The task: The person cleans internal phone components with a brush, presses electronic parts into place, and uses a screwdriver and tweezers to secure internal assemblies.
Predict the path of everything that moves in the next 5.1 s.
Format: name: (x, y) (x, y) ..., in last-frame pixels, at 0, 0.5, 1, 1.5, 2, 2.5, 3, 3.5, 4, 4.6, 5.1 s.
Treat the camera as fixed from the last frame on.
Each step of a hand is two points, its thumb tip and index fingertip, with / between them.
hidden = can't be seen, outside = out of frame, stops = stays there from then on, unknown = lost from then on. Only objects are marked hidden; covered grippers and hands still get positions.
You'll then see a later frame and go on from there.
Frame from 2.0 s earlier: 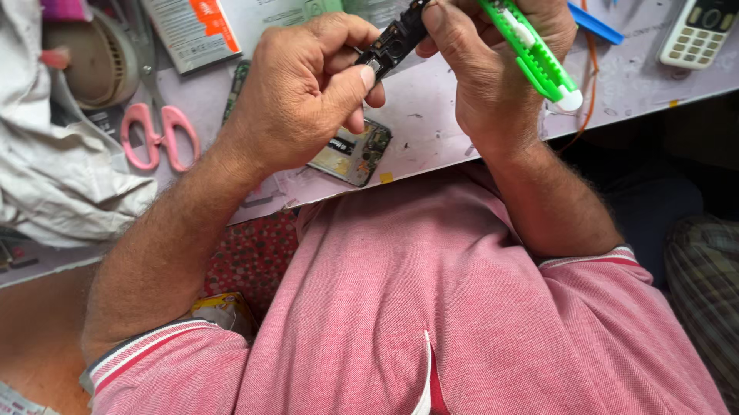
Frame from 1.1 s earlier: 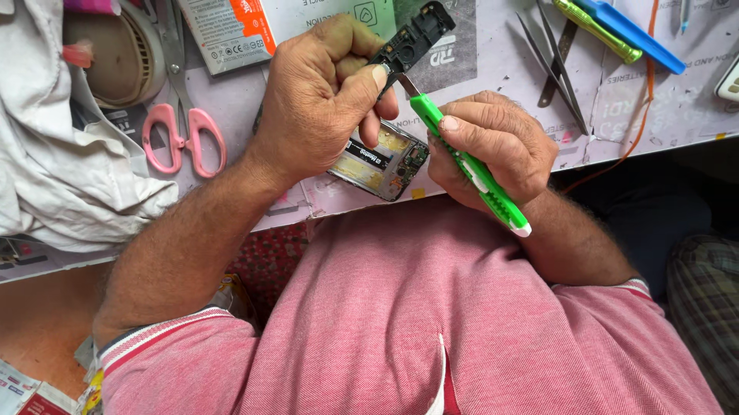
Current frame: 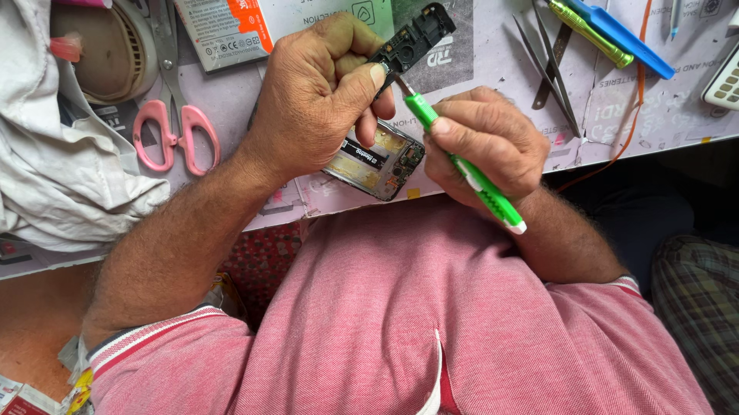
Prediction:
black phone speaker module: (412, 43) (410, 43) (408, 45) (407, 44) (408, 51) (409, 53) (409, 56) (412, 59) (412, 62) (415, 73) (415, 76)
green utility knife: (463, 161) (459, 159) (460, 161) (459, 160) (458, 159) (457, 152) (457, 156) (463, 155) (481, 155) (487, 145) (489, 147)
left hand: (378, 71)/(386, 70) (376, 70)/(385, 70) (375, 70)/(385, 69) (374, 71)/(383, 70) (378, 76)/(385, 73) (378, 78)/(385, 75) (380, 80)/(387, 75) (381, 83)/(388, 80) (381, 85)/(389, 83) (387, 94)/(394, 93) (387, 95)/(398, 94)
right hand: (423, 124)/(441, 118) (422, 126)/(433, 123) (420, 126)/(430, 123) (419, 125)/(428, 123) (420, 126)/(432, 121) (416, 123)/(429, 117) (417, 120)/(432, 118) (417, 120)/(433, 116) (445, 123)/(463, 112) (437, 111)/(448, 92) (432, 111)/(442, 93)

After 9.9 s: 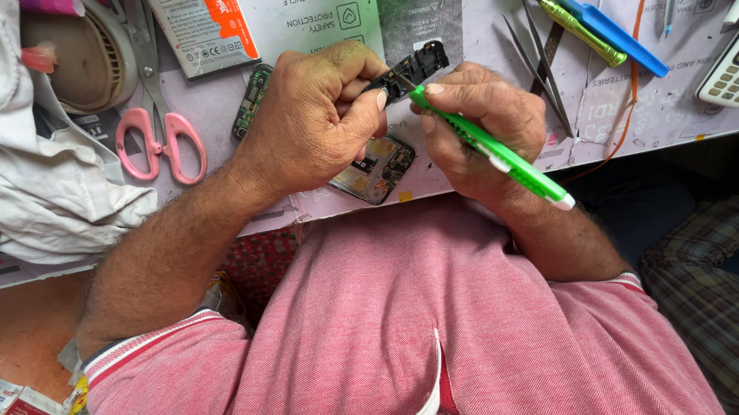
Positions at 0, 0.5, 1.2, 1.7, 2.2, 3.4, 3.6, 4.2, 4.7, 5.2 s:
right hand: (426, 105)/(436, 92) (439, 95)/(449, 82) (439, 98)/(446, 84) (436, 97)/(446, 83) (436, 97)/(446, 82) (432, 103)/(443, 87) (426, 113)/(438, 97) (420, 113)/(431, 98) stops

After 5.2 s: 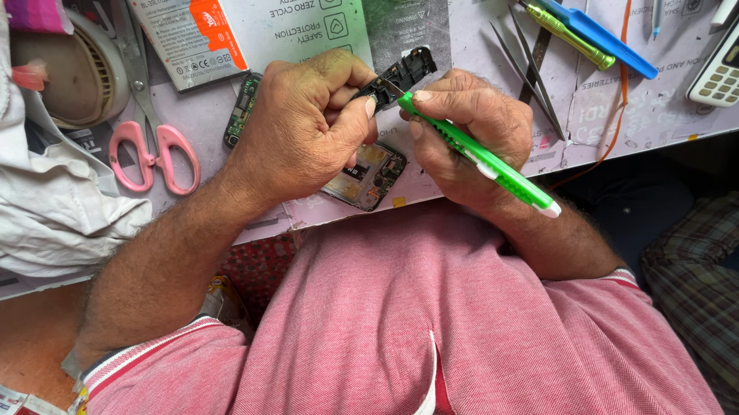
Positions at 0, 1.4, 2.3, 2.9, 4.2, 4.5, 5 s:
black phone speaker module: (394, 80) (393, 78) (392, 79) (392, 80) (390, 81) (388, 78) (403, 104)
green utility knife: (475, 151) (475, 146) (467, 152) (467, 157) (465, 161) (503, 120) (486, 133)
left hand: (369, 102)/(376, 100) (369, 101)/(373, 100) (370, 100)/(375, 100) (369, 101)/(374, 100) (367, 101)/(372, 101) (360, 102)/(367, 97) (373, 122)/(372, 111)
right hand: (414, 114)/(423, 99) (412, 111)/(423, 94) (412, 110)/(412, 91) (411, 114)/(411, 96) (411, 118)/(411, 100) (456, 99)/(479, 53) (417, 91)/(440, 83)

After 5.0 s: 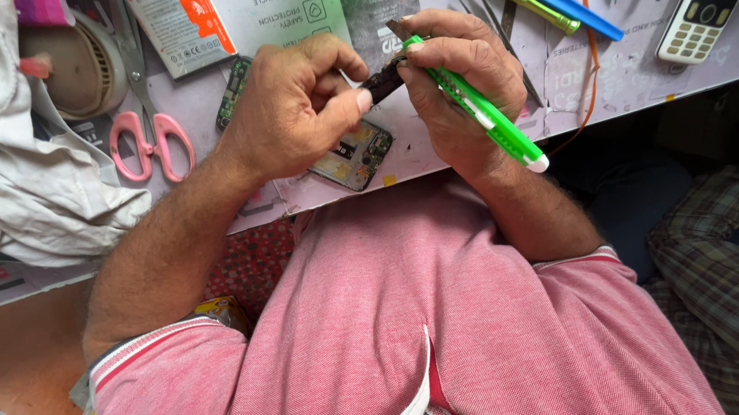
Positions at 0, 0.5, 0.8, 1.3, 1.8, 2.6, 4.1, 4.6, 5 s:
black phone speaker module: (387, 76) (367, 70) (368, 72) (367, 74) (365, 73) (366, 72) (359, 75) (358, 69) (361, 68)
green utility knife: (471, 99) (460, 128) (458, 126) (455, 128) (456, 124) (454, 124) (451, 118) stops
left hand: (359, 97)/(357, 86) (352, 80)/(356, 76) (356, 84)/(352, 83) (357, 84)/(349, 83) (356, 83)/(349, 82) (356, 84)/(350, 83) (349, 85)/(351, 82) (346, 82)/(348, 79) (347, 77)/(350, 75)
right hand: (401, 62)/(421, 50) (387, 92)/(401, 82) (385, 94)/(397, 82) (383, 97)/(394, 83) (384, 93)/(395, 82) (382, 95)/(393, 84) (377, 87)/(384, 78) (376, 86)/(383, 77) (372, 81)/(381, 69)

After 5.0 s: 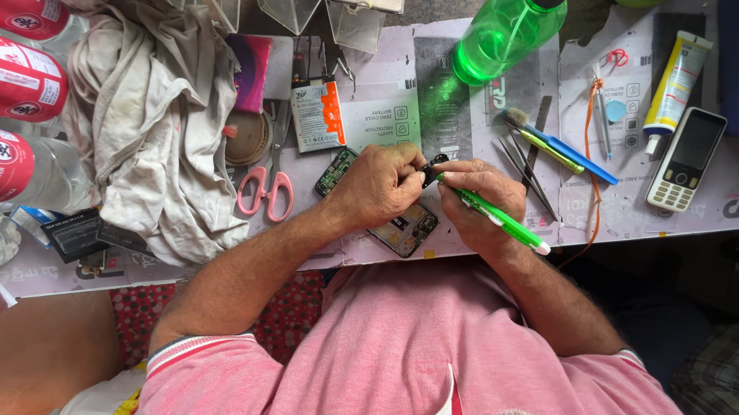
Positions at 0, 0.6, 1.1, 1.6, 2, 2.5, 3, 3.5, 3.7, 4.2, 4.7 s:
left hand: (421, 173)/(422, 173) (410, 173)/(407, 170) (406, 176)/(422, 164) stops

